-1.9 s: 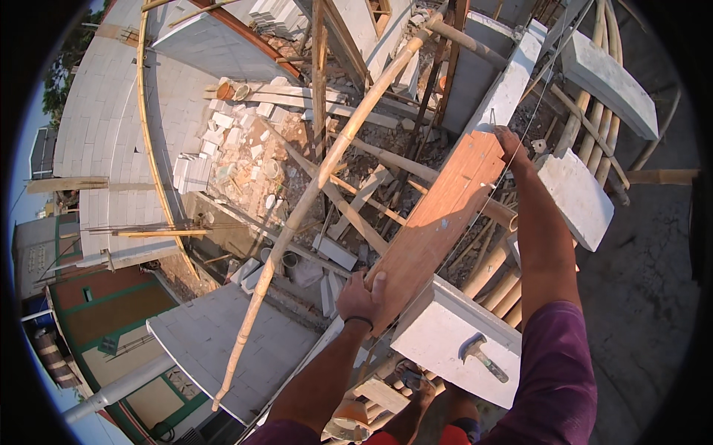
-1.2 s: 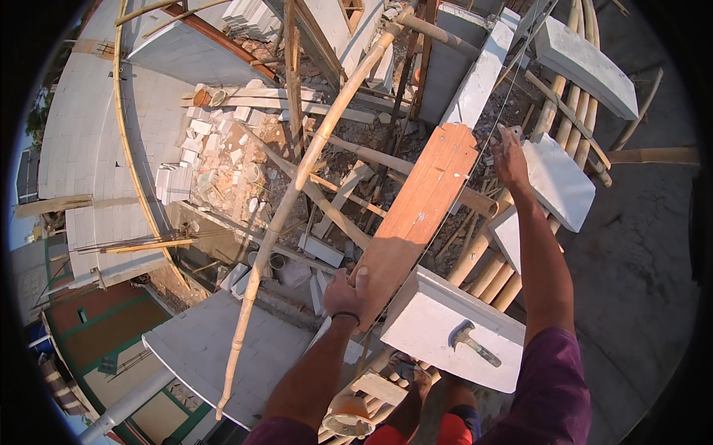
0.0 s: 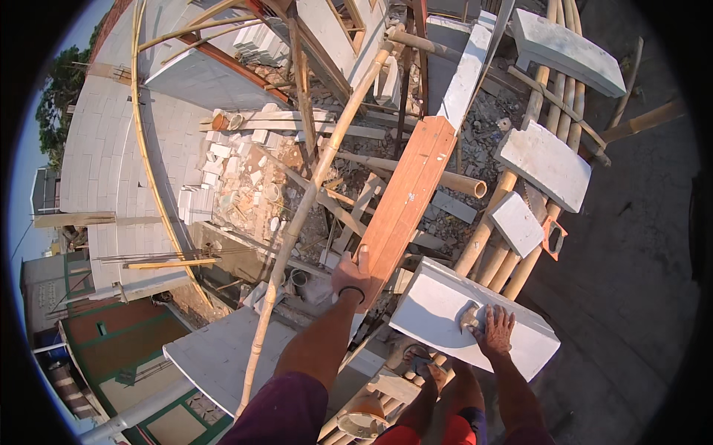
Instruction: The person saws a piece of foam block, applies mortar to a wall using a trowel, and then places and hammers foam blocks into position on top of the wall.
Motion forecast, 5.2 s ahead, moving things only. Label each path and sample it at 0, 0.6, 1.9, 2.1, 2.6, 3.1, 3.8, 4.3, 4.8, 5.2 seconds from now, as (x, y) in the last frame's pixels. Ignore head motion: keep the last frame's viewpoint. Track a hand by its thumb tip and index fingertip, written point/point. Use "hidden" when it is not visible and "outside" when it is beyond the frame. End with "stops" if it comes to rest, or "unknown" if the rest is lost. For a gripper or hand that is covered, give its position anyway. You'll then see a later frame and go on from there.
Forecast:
small white foam block: (517, 222) (517, 222) (517, 222) (517, 222) (517, 222) (517, 222) hidden hidden hidden (399, 271)
claw hammer: (475, 324) (491, 314) (597, 326) (562, 249) (542, 175) (550, 148) hidden hidden hidden hidden
left hand: (363, 250)/(351, 262) (368, 249)/(355, 261) (375, 249)/(363, 255) (372, 254)/(359, 262) (373, 261)/(356, 266) (373, 250)/(359, 261) (365, 246)/(365, 257) (283, 313)/(279, 310) (271, 363)/(275, 354) (304, 348)/(324, 329)
right hand: (469, 332)/(489, 305) (490, 317)/(495, 303) (601, 329)/(609, 321) (566, 258)/(571, 250) (548, 184)/(554, 182) (547, 143)/(555, 139) (528, 158)/(532, 146) (530, 188)/(531, 171) (520, 177)/(518, 150) (454, 151)/(423, 75)

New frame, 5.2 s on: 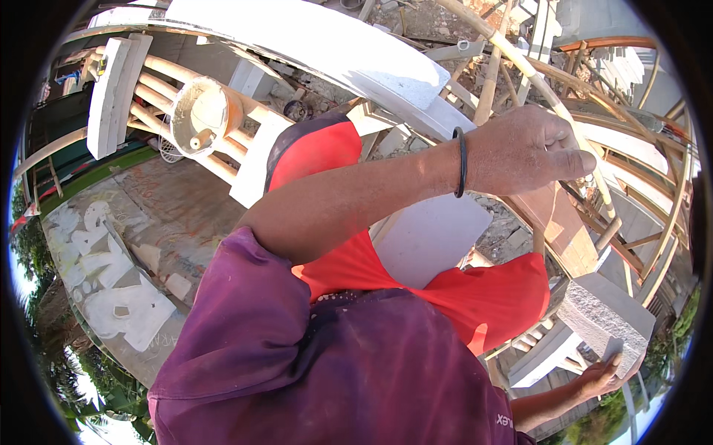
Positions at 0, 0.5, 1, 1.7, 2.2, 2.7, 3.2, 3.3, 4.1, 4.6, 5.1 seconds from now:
small white foam block: (605, 320) (595, 197) (597, 180) (494, 89) (477, 100) (481, 101) (474, 100) (474, 101) (468, 106) (466, 115) (464, 115)
left hand: (589, 169)/(561, 172) (532, 134)/(560, 159) (512, 52)/(546, 99) outside outside outside outside outside outside outside (459, 87)/(451, 67)
right hand: (622, 355)/(642, 344) (636, 320)/(676, 227) (642, 256)/(681, 169) (505, 111)/(528, 73) (486, 125)/(509, 84) (488, 125)/(509, 84) (486, 126)/(506, 86) (485, 126)/(506, 85) (478, 140)/(499, 96) (471, 137)/(491, 101) (499, 115)/(504, 100)

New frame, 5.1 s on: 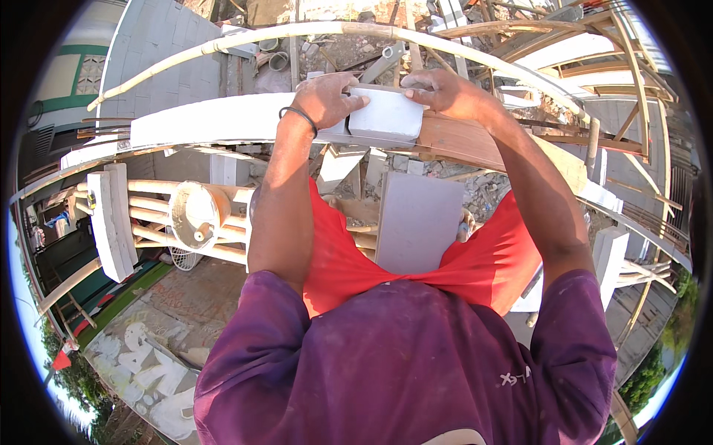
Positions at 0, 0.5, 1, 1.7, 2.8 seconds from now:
small white foam block: (385, 116) (382, 115) (383, 121) (402, 43) (397, 51)
left hand: (362, 99)/(351, 87) (359, 98)/(350, 91) (362, 101)/(354, 98) (337, 31)/(322, 29) (409, 84)/(372, 10)
right hand: (405, 99)/(408, 84) (414, 142)/(407, 92) (414, 144)/(408, 93) (426, 43)/(442, 16) (423, 69)/(401, 26)

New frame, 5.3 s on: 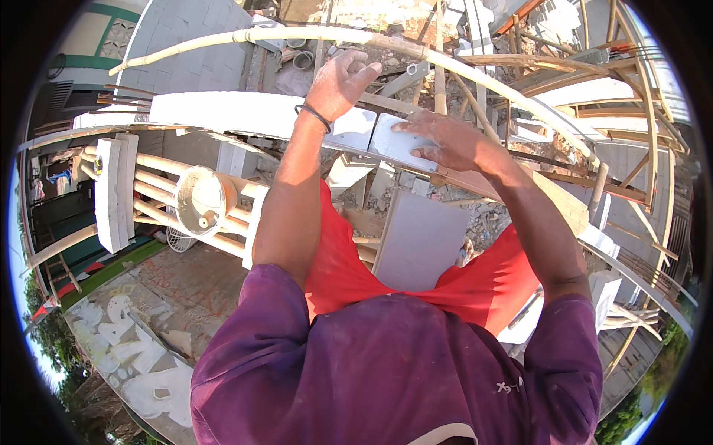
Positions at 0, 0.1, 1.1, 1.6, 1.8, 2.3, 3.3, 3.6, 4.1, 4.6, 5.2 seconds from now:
small white foam block: (401, 142) (401, 142) (392, 136) (454, 42) (434, 26) (244, 123) (222, 297) (220, 284) (197, 244) stops
wooden-handled mortar trowel: (206, 218) (206, 218) (206, 218) (206, 218) (206, 218) (206, 218) (214, 222) (198, 223) (179, 223) (166, 213) (164, 224)
left hand: (376, 67)/(362, 62) (375, 74)/(366, 68) (386, 104)/(380, 100) (326, 49)/(334, 57) (277, 64)/(294, 68) (200, 204)/(246, 163) (226, 297)/(227, 308) (230, 289)/(221, 300) (209, 255)/(197, 263) (209, 251)/(192, 257) (211, 255)/(192, 259)
right hand: (417, 148)/(398, 127) (414, 146)/(395, 126) (406, 152)/(405, 108) (494, 32)/(507, 16) (502, 20)/(497, 19) (306, 74)/(289, 90) (218, 208)/(229, 209) (221, 220)/(233, 213) (226, 230)/(222, 214) (220, 213)/(211, 198) (216, 225)/(208, 209)

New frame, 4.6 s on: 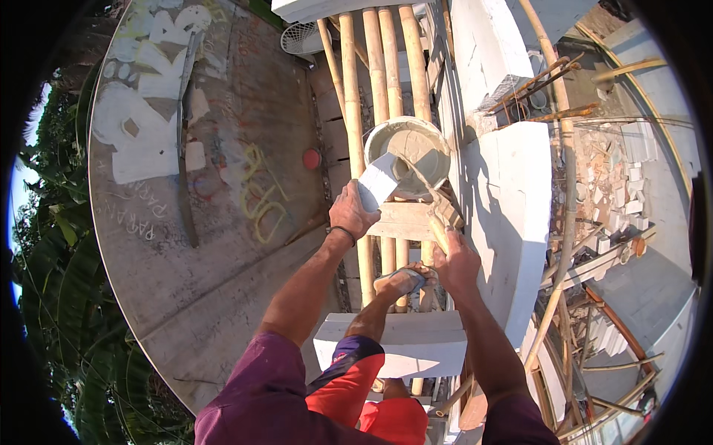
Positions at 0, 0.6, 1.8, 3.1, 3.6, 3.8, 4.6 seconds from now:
small white foam block: (378, 182) (377, 189) (374, 205) (379, 187) (355, 180) (379, 180) (520, 370)
wooden-handled mortar trowel: (428, 195) (416, 201) (434, 201) (426, 223) (417, 191) (418, 186) (416, 205)
left hand: (375, 213)/(355, 184) (372, 217)/(353, 184) (359, 195)/(381, 193) (358, 177)/(377, 173) (333, 179)/(352, 173) (341, 182)/(364, 172) (496, 371)/(509, 363)
right hand: (437, 251)/(447, 232) (426, 255)/(436, 234) (460, 258)/(453, 250) (444, 288)/(449, 264) (424, 242)/(427, 222) (409, 216)/(412, 203) (496, 414)/(517, 402)

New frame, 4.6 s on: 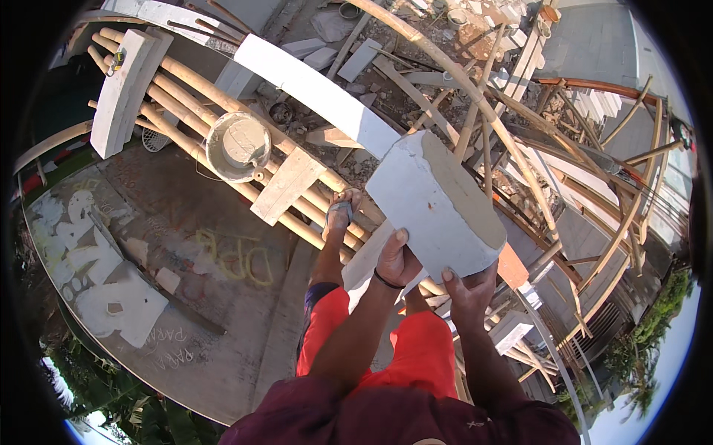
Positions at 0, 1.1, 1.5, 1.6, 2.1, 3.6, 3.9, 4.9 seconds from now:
small white foam block: (437, 206) (454, 203) (446, 197) (443, 196) (442, 196) (436, 192) (432, 187) (444, 195)
claw hammer: hidden hidden hidden hidden hidden (500, 315) (500, 315) (532, 294)
left hand: (400, 230)/(427, 208) (343, 248)/(349, 246) (342, 246)/(348, 245) (341, 246)/(345, 245) (351, 243)/(354, 241) (434, 184)/(434, 168) (438, 185)/(435, 166) (441, 190)/(441, 171)
right hand: (446, 270)/(480, 237) (455, 229)/(470, 197) (444, 220)/(458, 193) (443, 219)/(457, 192) (439, 218)/(455, 190) (415, 306)/(418, 310) (425, 305)/(431, 312) (520, 302)/(525, 299)

